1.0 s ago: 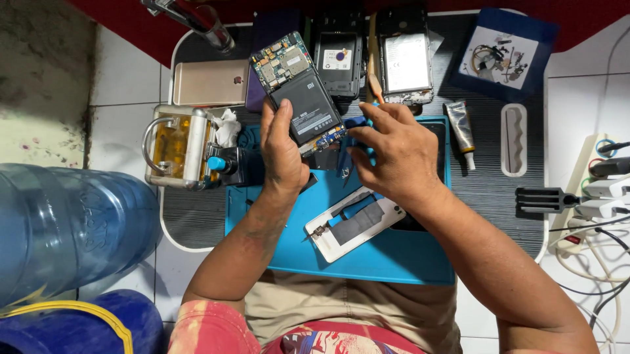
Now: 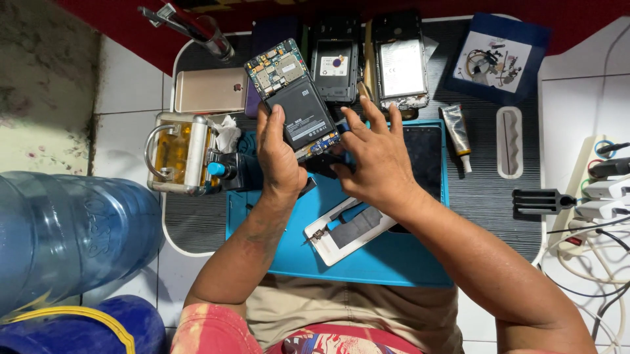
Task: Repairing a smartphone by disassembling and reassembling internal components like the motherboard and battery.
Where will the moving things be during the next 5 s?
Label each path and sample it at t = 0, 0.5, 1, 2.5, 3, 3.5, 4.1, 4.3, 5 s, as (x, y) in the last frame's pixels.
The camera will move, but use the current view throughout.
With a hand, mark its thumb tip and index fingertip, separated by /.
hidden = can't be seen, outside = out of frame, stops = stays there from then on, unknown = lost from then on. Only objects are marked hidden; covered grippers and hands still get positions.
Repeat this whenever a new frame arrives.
opened smartphone with exposed battery and motherboard: (293, 100) (289, 101) (343, 134) (355, 156) (355, 160) (353, 158) (347, 154) (343, 152) (341, 156)
black motherboard cover plate: (324, 163) (341, 163) (382, 114) (383, 104) (381, 107) (381, 107) (397, 94) (391, 102) (362, 155)
left hand: (279, 106)/(271, 88) (269, 111)/(261, 93) (319, 135)/(323, 120) (332, 139)/(340, 129) (346, 139)/(353, 139) (342, 137)/(350, 133) (340, 135)/(345, 123) (336, 130)/(340, 118) (339, 125)/(339, 120)
right hand: (335, 166)/(344, 150) (355, 168)/(361, 162) (404, 104)/(409, 99) (407, 97)/(411, 91) (405, 98)/(407, 93) (403, 100)/(407, 94) (421, 88)/(424, 82) (414, 94)/(417, 89) (376, 140)/(377, 131)

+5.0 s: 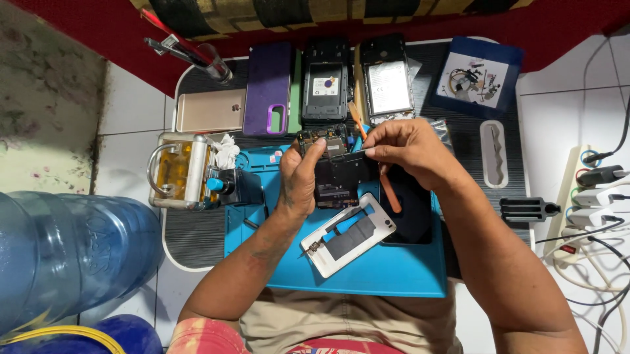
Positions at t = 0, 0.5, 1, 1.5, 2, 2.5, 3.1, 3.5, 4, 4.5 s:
opened smartphone with exposed battery and motherboard: (333, 169) (330, 171) (330, 170) (331, 169) (340, 170) (345, 171) (346, 173) (343, 173) (302, 142) (308, 146)
black motherboard cover plate: (352, 168) (351, 168) (351, 167) (353, 158) (360, 122) (344, 141) (344, 142) (347, 146) (363, 166) hidden
left hand: (330, 140)/(330, 136) (325, 136)/(324, 138) (331, 140)/(323, 150) (328, 133)/(310, 125) (316, 135)/(313, 125) (329, 133)/(325, 117) (330, 140)/(336, 128) (327, 136)/(329, 125) (262, 122)/(269, 111) (271, 124)/(276, 111)
right hand: (365, 153)/(366, 145) (366, 153)/(366, 144) (365, 153)/(366, 145) (368, 143)/(370, 136) (381, 118)/(382, 107) (363, 133)/(360, 118) (365, 135)/(362, 121) (369, 135)/(367, 121) (372, 153)/(366, 141) (350, 165)/(337, 142)

